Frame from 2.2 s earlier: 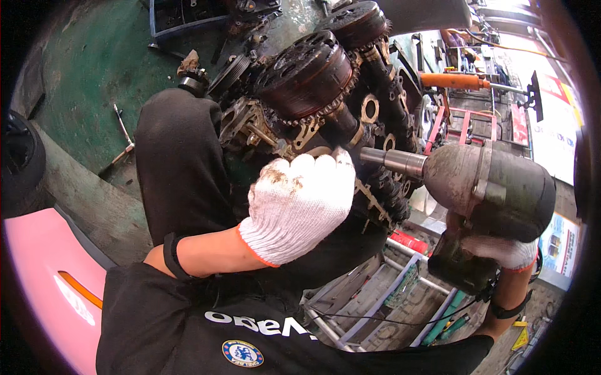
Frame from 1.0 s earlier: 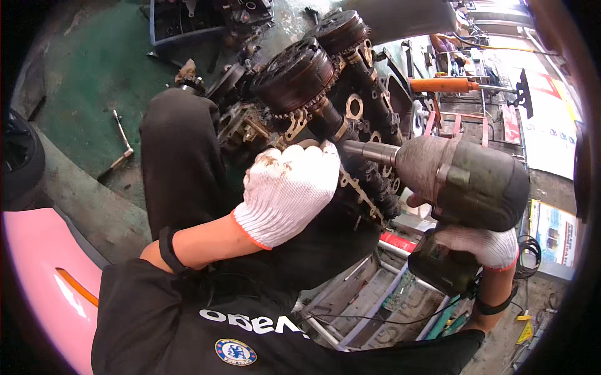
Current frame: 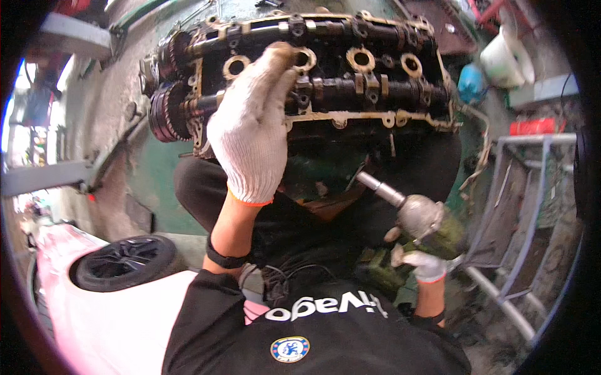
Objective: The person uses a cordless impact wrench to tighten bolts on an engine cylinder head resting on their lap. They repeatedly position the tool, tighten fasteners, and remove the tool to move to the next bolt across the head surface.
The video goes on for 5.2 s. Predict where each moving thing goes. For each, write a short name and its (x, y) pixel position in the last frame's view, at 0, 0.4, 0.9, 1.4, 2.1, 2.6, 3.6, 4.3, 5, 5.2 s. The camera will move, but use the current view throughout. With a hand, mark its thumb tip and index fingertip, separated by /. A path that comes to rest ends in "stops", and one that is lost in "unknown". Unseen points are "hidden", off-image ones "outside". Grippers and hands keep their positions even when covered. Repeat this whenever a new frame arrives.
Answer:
green cordless impact wrench: (427, 228) (438, 212) (435, 216) (478, 196) (481, 120) (488, 64) (451, 23) (477, 69) (487, 118) (501, 231)
left hand: (283, 74)/(279, 48) (298, 90)/(304, 70) (294, 113)/(300, 67) (312, 99)/(297, 85) (326, 105)/(306, 81) (334, 112)/(307, 77) (334, 115)/(307, 80) (340, 120)/(307, 79) (333, 115)/(305, 78) (333, 139)/(313, 119)
right hand: (407, 257)/(409, 205) (428, 244)/(411, 208) (421, 249)/(404, 215) (446, 240)/(437, 182) (452, 216)/(440, 109) (492, 170)/(466, 77) (484, 145)/(434, 59) (490, 163)/(439, 104) (467, 260)/(437, 125) (482, 253)/(457, 202)

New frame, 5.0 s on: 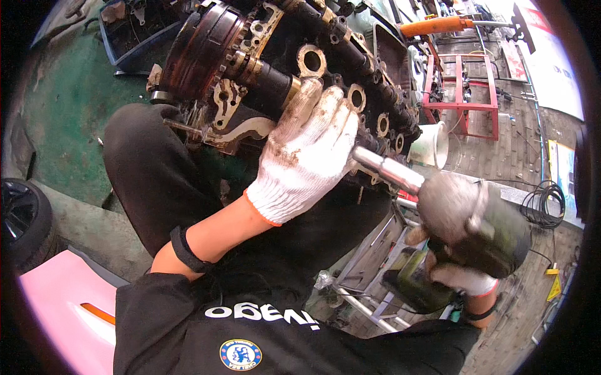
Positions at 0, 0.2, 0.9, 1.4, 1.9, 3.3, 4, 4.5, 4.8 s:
green cordless impact wrench: (467, 225) (427, 271) (310, 277) (307, 279) (307, 269) (300, 269) (317, 271) (464, 209) (460, 196)
left hand: (342, 155)/(351, 116) (340, 178)/(348, 160) (222, 190)/(216, 189) (209, 199)/(204, 198) (224, 192)/(218, 187) (357, 101)/(364, 87) (345, 129)/(356, 93) (346, 125)/(344, 95) (337, 136)/(335, 96)
right hand: (436, 284)/(438, 214) (416, 282)/(393, 247) (314, 294)/(306, 266) (308, 295)/(302, 269) (307, 287)/(305, 266) (299, 282)/(299, 260) (316, 291)/(313, 263) (435, 245)/(450, 183) (432, 231)/(449, 162)

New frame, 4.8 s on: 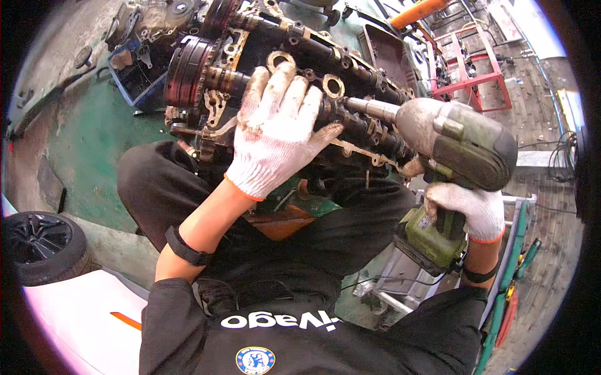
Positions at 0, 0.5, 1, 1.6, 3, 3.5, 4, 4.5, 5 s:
green cordless impact wrench: (455, 150) (461, 133) (467, 98) (467, 101) (470, 111) (434, 247) (346, 257) (340, 252) (331, 269)
left hand: (328, 126)/(313, 90) (332, 131)/(319, 94) (335, 136)/(322, 96) (335, 139)/(323, 97) (337, 138)/(326, 96) (336, 133)/(342, 100) (332, 129)/(331, 114) (238, 199)/(229, 195) (242, 209)/(233, 206)
right hand: (434, 192)/(437, 122) (441, 180)/(434, 131) (461, 161)/(447, 100) (459, 156)/(449, 117) (464, 187)/(442, 112) (402, 280)/(407, 230) (340, 281)/(338, 251) (338, 274)/(333, 264) (330, 285)/(330, 267)

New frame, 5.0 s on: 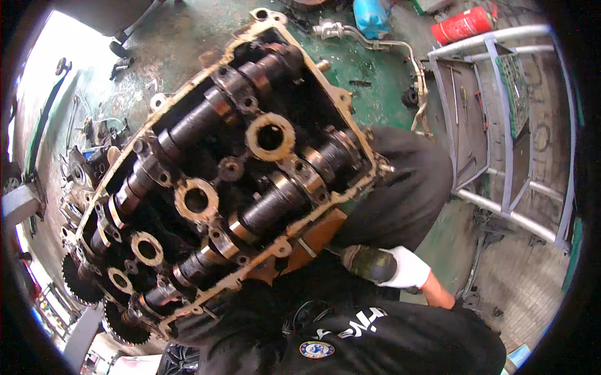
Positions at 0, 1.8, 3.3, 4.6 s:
green cordless impact wrench: (369, 263) (353, 247) (353, 246) (468, 260)
left hand: (279, 214)/(272, 217) (207, 262)/(196, 243) (228, 216)/(218, 205) (161, 277)/(141, 283)
right hand: (373, 284)/(368, 260) (366, 265)/(362, 248) (368, 261)/(368, 251) (443, 298)/(441, 249)

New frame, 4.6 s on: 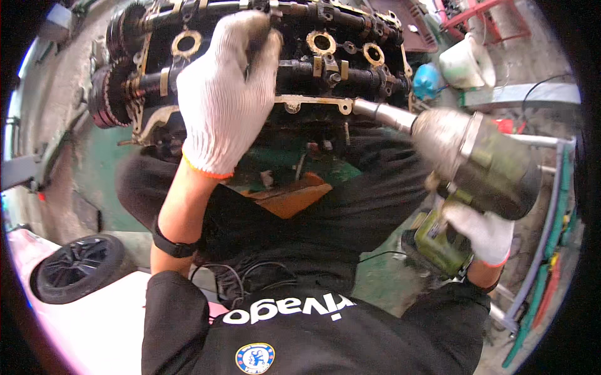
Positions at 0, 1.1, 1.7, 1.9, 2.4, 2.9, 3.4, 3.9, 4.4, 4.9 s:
green cordless impact wrench: (470, 169) (505, 99) (503, 58) (499, 58) (506, 60) (498, 52) (502, 66) (510, 89) (510, 154) (381, 216)
left hand: (274, 37)/(263, 22) (277, 57)/(283, 33) (287, 62)/(285, 36) (288, 62)/(286, 35) (287, 63)/(285, 36) (290, 64)/(285, 39) (290, 56)/(283, 44) (290, 49)/(284, 35) (278, 44)/(269, 27) (273, 69)/(261, 42)
right hand: (445, 220)/(449, 162) (491, 175)/(481, 106) (503, 151)/(485, 86) (501, 158)/(481, 88) (506, 149)/(491, 82) (499, 134)/(483, 74) (501, 143)/(488, 87) (503, 153)/(482, 103) (479, 207)/(485, 149) (364, 249)/(364, 203)

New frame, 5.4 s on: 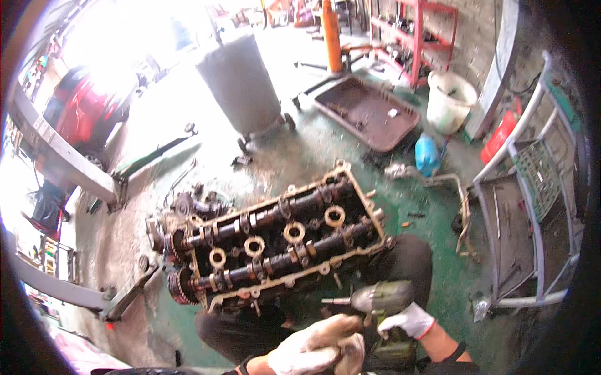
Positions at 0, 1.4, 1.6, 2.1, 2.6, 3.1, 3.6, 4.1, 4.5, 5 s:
green cordless impact wrench: (383, 300) (374, 299) (374, 299) (383, 292) (411, 289) (359, 238) (353, 222) (323, 223) (312, 192) (318, 198)
left hand: (329, 358)/(356, 304) (290, 240)/(289, 226) (291, 242)/(298, 231) (304, 247)/(308, 226) (310, 253)/(291, 241) (299, 258)/(284, 243) (300, 259)/(285, 242) (297, 262)/(283, 245) (296, 264)/(281, 245) (226, 250)/(221, 247)
right hand: (379, 329)/(367, 303) (369, 326)/(362, 310) (369, 328)/(361, 311) (377, 319)/(371, 302) (403, 330)/(399, 284) (364, 292)/(358, 241) (362, 274)/(354, 235) (333, 268)/(324, 238) (347, 231)/(330, 209) (347, 242)/(341, 229)

